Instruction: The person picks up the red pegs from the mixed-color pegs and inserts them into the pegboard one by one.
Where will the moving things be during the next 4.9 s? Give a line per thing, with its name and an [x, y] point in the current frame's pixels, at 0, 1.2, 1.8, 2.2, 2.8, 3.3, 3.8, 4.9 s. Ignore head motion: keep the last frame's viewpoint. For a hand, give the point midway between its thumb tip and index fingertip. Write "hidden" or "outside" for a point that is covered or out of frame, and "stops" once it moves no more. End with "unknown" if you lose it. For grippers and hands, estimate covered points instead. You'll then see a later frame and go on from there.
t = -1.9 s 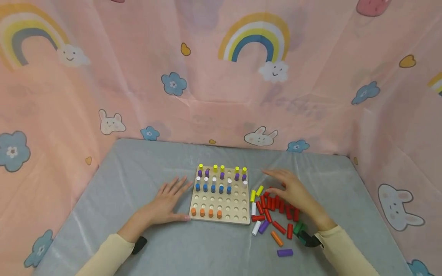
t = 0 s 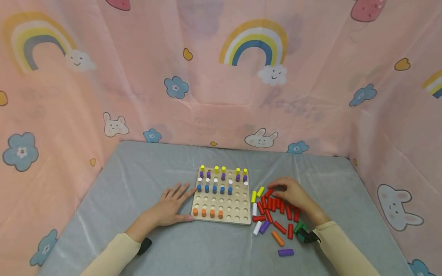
red peg: [269, 193] [269, 190] [264, 186] [258, 186] [247, 187] [237, 186] [227, 189] [208, 188]
right hand: [275, 189] [277, 187] [270, 183] [264, 183] [253, 184] [242, 185] [231, 187] [213, 189]

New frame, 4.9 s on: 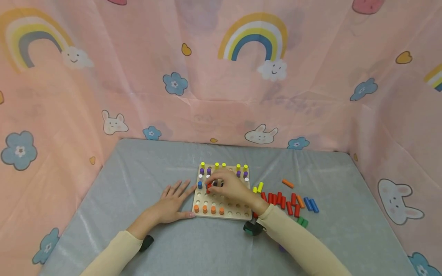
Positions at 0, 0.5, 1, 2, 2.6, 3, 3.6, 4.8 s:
red peg: [209, 186] [202, 187] [200, 189] stops
right hand: [213, 186] [207, 187] [203, 188] [202, 189] [202, 190] [202, 190] [203, 188] [245, 185]

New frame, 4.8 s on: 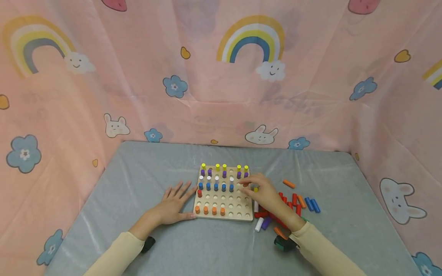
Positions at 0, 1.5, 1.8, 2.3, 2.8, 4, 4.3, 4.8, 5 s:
red peg: [265, 199] [265, 199] [264, 201] [264, 199] [264, 194] [253, 188] [248, 188] [243, 190] [240, 190]
right hand: [245, 186] [267, 191] [266, 193] [265, 194] [266, 190] [254, 186] [251, 185] [245, 186] [243, 187]

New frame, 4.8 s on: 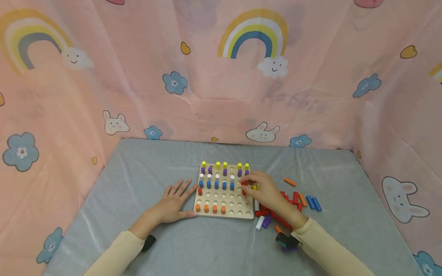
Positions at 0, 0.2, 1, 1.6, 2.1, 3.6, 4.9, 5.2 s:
red peg: [244, 189] [241, 189] [229, 189] [221, 189] [215, 189] [208, 191] stops
right hand: [246, 185] [244, 185] [232, 188] [225, 187] [218, 189] [212, 189] stops

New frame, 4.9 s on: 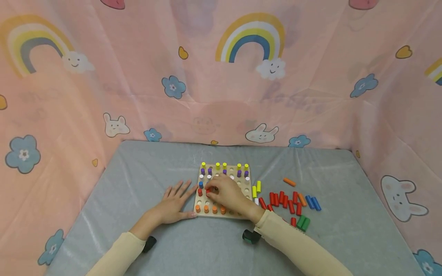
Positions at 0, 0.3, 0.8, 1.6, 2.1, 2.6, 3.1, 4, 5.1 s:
right hand: [212, 191] [212, 191] [214, 189] [228, 184] [240, 181] [253, 180] [262, 181] [264, 194] [263, 198]

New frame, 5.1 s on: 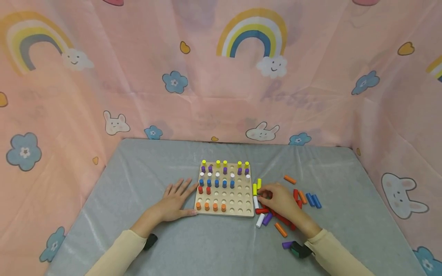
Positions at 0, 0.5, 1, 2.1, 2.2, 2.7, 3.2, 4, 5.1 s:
red peg: [262, 199] [263, 198] [262, 195] [260, 191] [259, 191] [255, 189] [248, 189] [241, 189] [231, 189]
right hand: [263, 196] [264, 195] [264, 193] [263, 189] [262, 188] [259, 187] [252, 186] [245, 187] [235, 188]

